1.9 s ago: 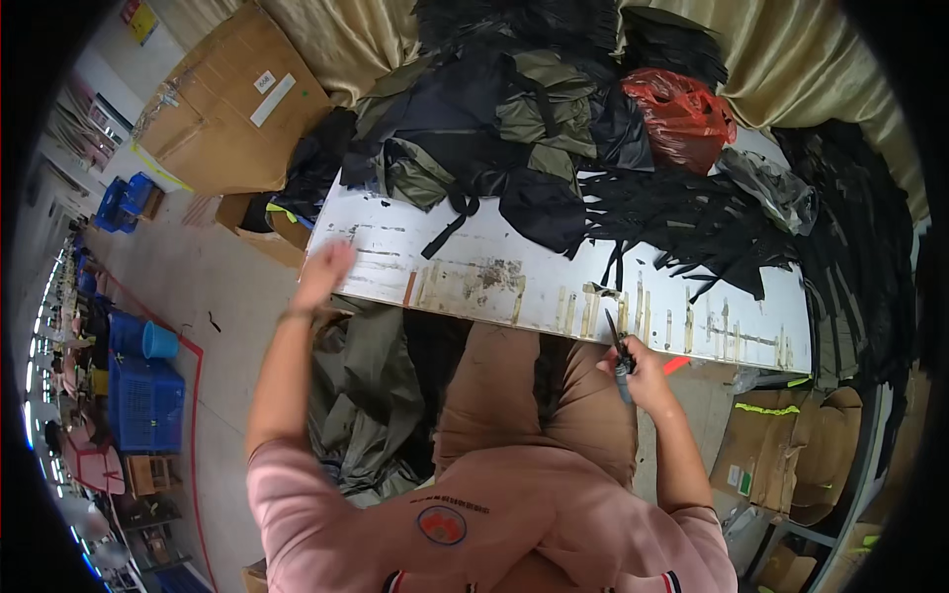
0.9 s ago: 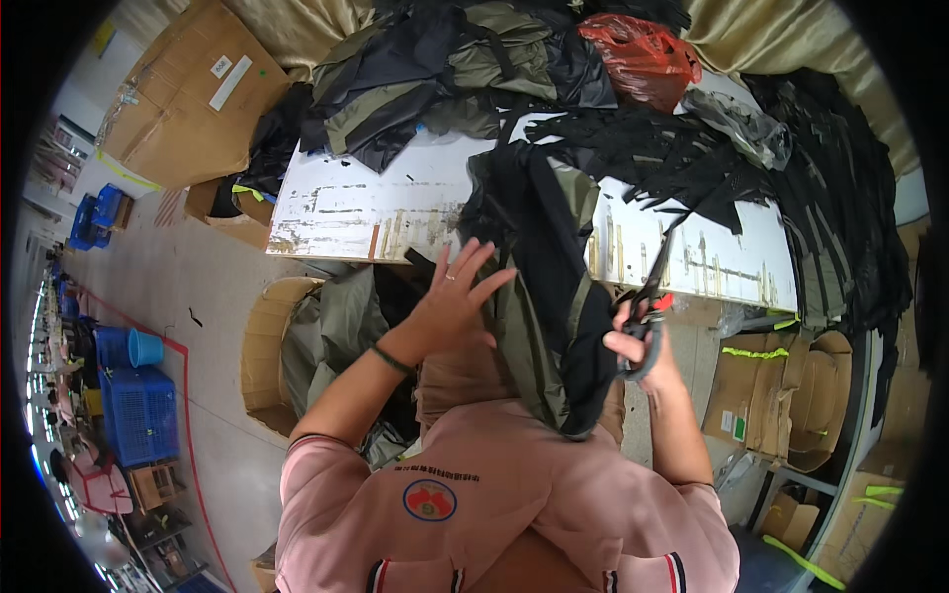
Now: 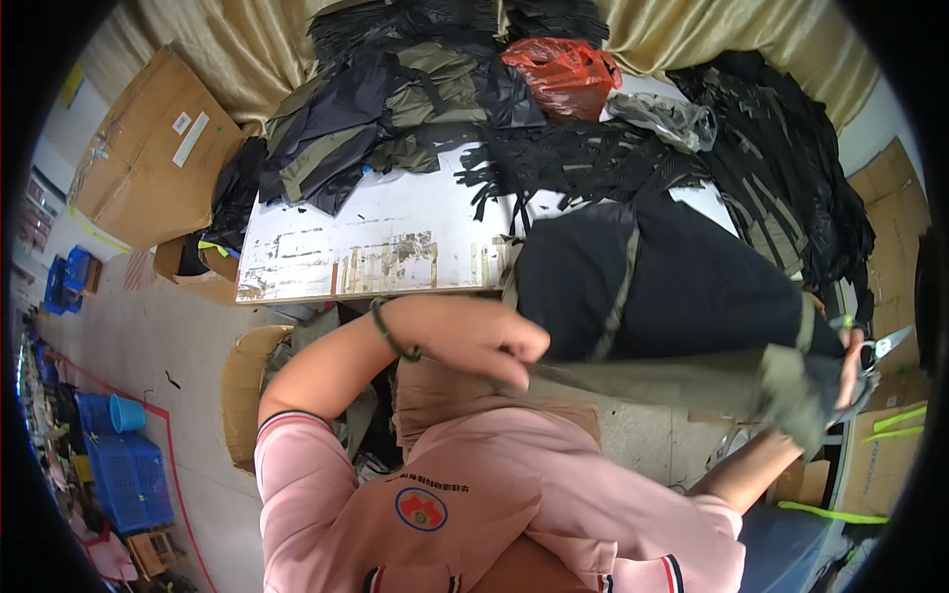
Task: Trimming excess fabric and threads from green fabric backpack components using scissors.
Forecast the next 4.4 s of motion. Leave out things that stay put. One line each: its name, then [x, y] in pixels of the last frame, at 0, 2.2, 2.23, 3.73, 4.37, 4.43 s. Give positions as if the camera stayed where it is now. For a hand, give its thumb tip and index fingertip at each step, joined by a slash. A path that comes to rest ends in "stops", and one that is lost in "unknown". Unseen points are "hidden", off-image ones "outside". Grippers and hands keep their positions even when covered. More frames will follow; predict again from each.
large black scissors: [869, 356] [617, 310] [626, 309] [506, 288] [599, 382] [596, 392]
green and black backpack shell: [667, 304] [498, 325] [499, 325] [466, 346] [469, 321] [469, 326]
left hand: [515, 388]/[503, 363] [414, 254]/[410, 247] [400, 252]/[396, 245] [457, 311]/[456, 294] [495, 361]/[501, 347] [503, 390]/[510, 378]
right hand: [840, 345]/[825, 320] [593, 326]/[604, 319] [600, 323]/[612, 318] [516, 325]/[541, 289] [587, 392]/[591, 375] [587, 402]/[590, 383]

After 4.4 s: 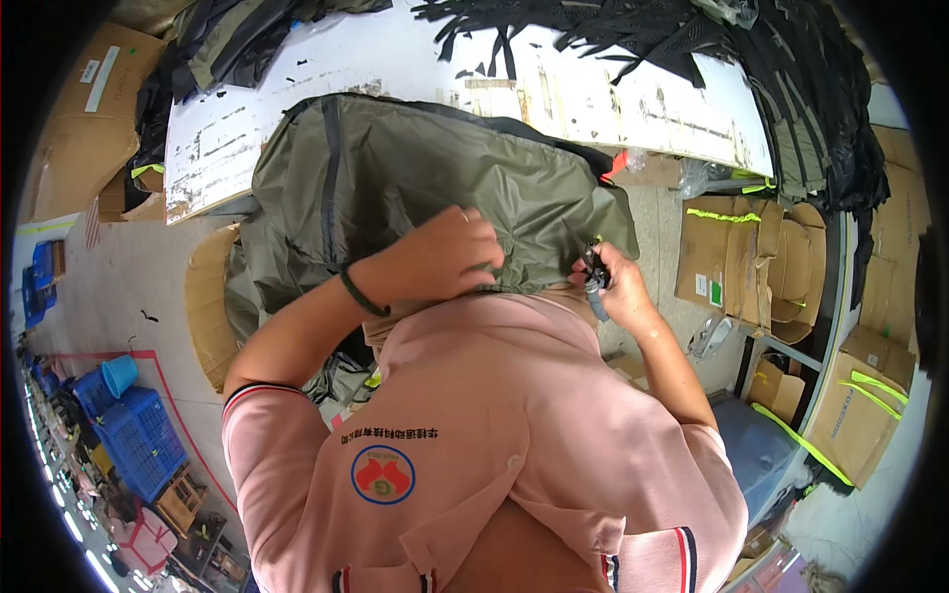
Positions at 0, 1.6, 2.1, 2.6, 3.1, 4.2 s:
large black scissors: [595, 274] [566, 225] [535, 205] [542, 196] [548, 179] [705, 165]
green and black backpack shell: [437, 190] [312, 305] [301, 313] stops
green and black backpack shell: [237, 30] [237, 30] [237, 30] outside outside [459, 157]
left hand: [484, 276]/[493, 263] [286, 418]/[280, 426] outside outside [331, 51]/[319, 48] [284, 95]/[311, 93]
right hand: [584, 284]/[588, 263] [551, 236]/[555, 229] [534, 219]/[532, 203] [543, 208]/[537, 191] [523, 193]/[530, 178] [677, 172]/[692, 168]

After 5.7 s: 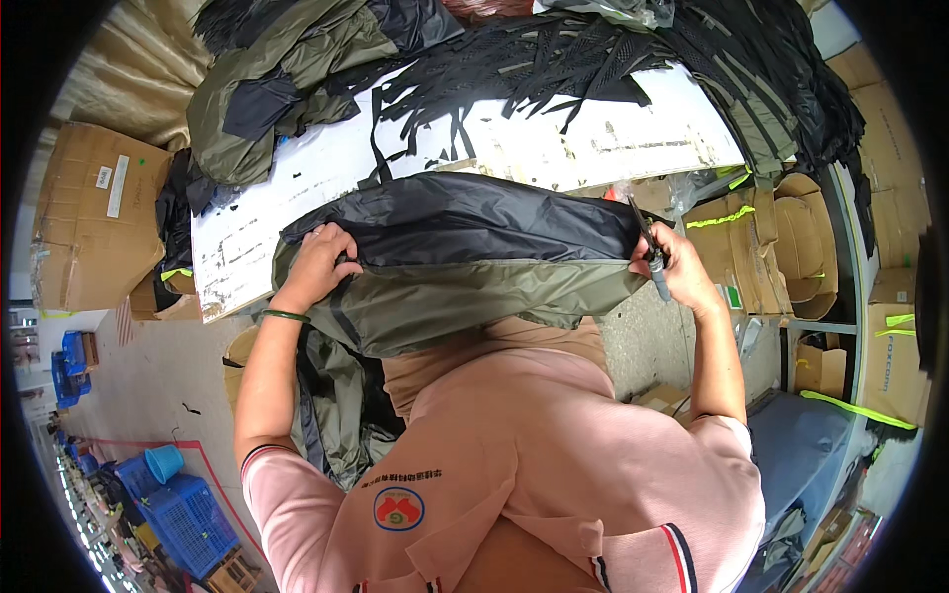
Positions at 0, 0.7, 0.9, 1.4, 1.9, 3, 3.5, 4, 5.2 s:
large black scissors: [652, 252] [667, 229] [665, 227] [599, 198] [452, 228] [588, 254] [561, 257] [625, 259] [563, 279]
green and black backpack shell: [467, 259] [455, 251] [461, 247] [445, 264] [409, 291] [395, 224] [426, 235] [430, 239] [428, 245]
left hand: [357, 272]/[348, 257] [328, 242]/[321, 237] [363, 259]/[358, 230] [388, 254]/[389, 239] [393, 255]/[397, 241] [320, 149]/[317, 145] [469, 306]/[481, 286] [482, 295]/[491, 288] [500, 291]/[504, 284]
right hand: [640, 268]/[644, 256] [662, 237]/[668, 223] [660, 234]/[667, 220] [589, 231]/[614, 198] [477, 264]/[486, 212] [574, 270]/[580, 252] [570, 272]/[563, 245] [621, 271]/[616, 252] [590, 299]/[594, 270]

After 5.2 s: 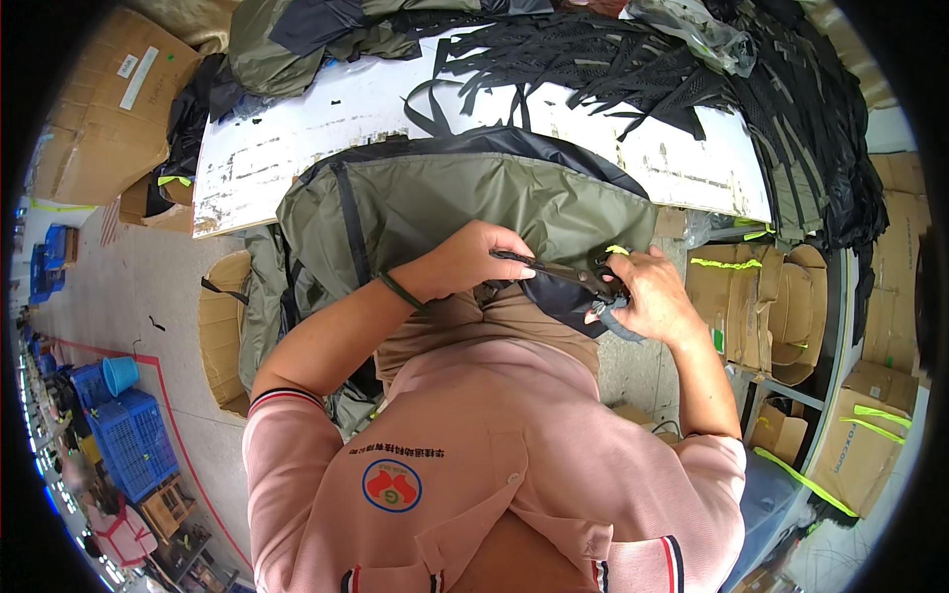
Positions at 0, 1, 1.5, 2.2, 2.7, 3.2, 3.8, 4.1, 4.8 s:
large black scissors: [589, 282] [620, 263] [581, 255] [573, 246] [513, 169] [478, 142] [488, 182] [496, 188] [495, 189]
green and black backpack shell: [467, 211] [397, 251] [308, 291] [306, 265] stops
green and black backpack shell: outside outside outside outside [399, 160] [406, 168] [404, 169] [413, 165] [417, 170]
left hand: [527, 278]/[530, 271] [393, 320]/[392, 311] [341, 374]/[339, 373] outside [285, 292]/[281, 283] [388, 215]/[379, 199] [327, 66]/[302, 5] [328, 46]/outside [303, 9]/outside
right hand: [609, 309]/[620, 282] [601, 300]/[633, 279] [569, 282]/[597, 263] [556, 270]/[582, 252] [497, 180]/[507, 148] [507, 166]/[494, 144] [503, 194]/[492, 166] [507, 197]/[502, 175] [504, 198]/[501, 173]

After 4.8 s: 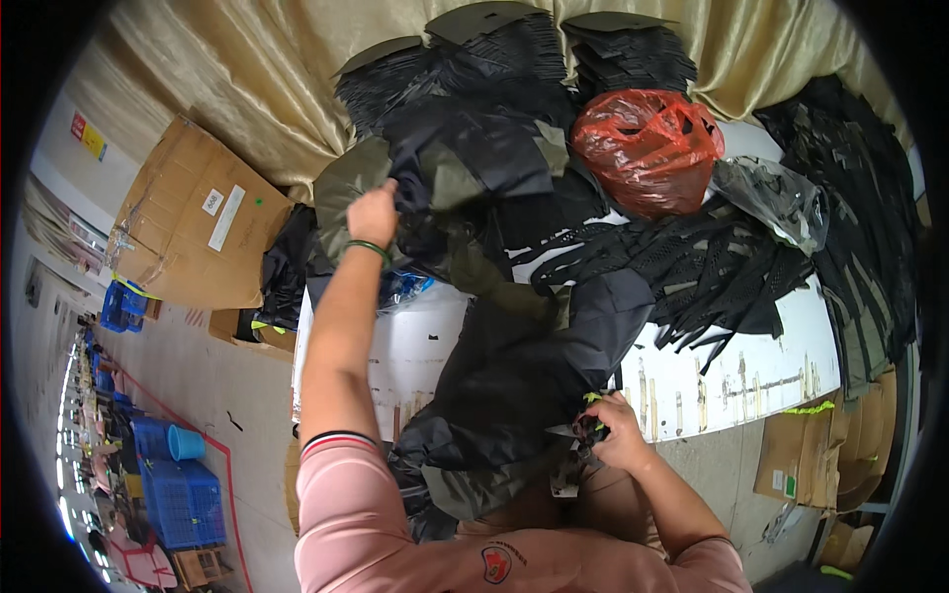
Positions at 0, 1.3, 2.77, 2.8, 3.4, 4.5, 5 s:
large black scissors: [583, 430] [747, 382] [700, 395] [699, 392] [699, 382] [722, 442] [701, 401]
green and black backpack shell: [512, 397] [615, 451] [601, 453] [601, 454] [595, 440] [595, 485] [608, 454]
large bundle of green and black fabric: [437, 181] [471, 334] [483, 222] [480, 219] [488, 299] [445, 381] [445, 381]
small bundle of green and black fabric: hidden [447, 130] [447, 130] [447, 130] [447, 130] [469, 161] [427, 74]
left hand: [389, 204]/[392, 190] [416, 176]/[410, 190] [346, 40]/[330, 24] [333, 22]/[316, 5] [466, 334]/[470, 297] [437, 149]/[433, 126] [370, 19]/[366, 26]
right hand: [591, 436]/[589, 418] [699, 404]/[713, 391] [700, 395]/[676, 398] [700, 392]/[675, 396] [683, 376]/[677, 380] [699, 439]/[684, 440] [702, 400]/[679, 402]

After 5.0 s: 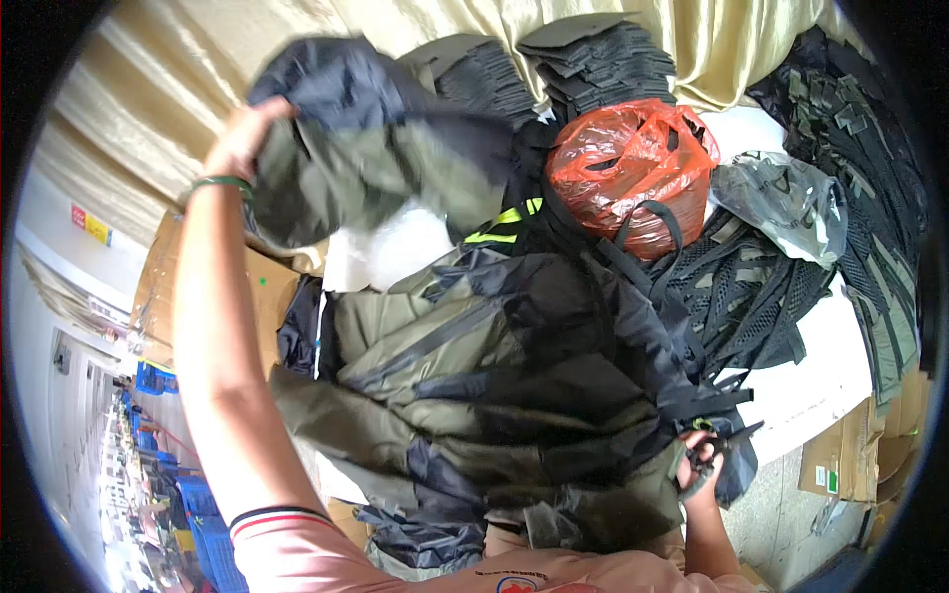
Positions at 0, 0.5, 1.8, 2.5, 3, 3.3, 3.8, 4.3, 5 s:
large black scissors: [715, 448] [721, 423] [740, 574] [728, 581] [670, 534] [694, 538] [691, 566] [709, 575] [706, 574]
green and black backpack shell: [623, 504] [613, 487] [622, 577] outside [583, 583] [595, 580] outside [593, 587] [587, 583]
small bundle of green and black fabric: [371, 148] [500, 209] [487, 478] stops
left hand: [292, 108]/[296, 112] [249, 216]/[268, 211] [497, 522]/[498, 513] [464, 590]/[450, 581] [477, 575]/[470, 564] [487, 557]/[482, 547] [649, 590]/[655, 570] [660, 586]/[658, 576] [659, 586]/[657, 574]
right hand: [716, 448]/[692, 450] [713, 419]/[705, 425] [715, 567]/[726, 569] [712, 592]/[723, 585] [660, 549]/[665, 533] [681, 553]/[682, 545] [672, 583]/[675, 573] [724, 592]/[746, 573] [719, 592]/[740, 573]

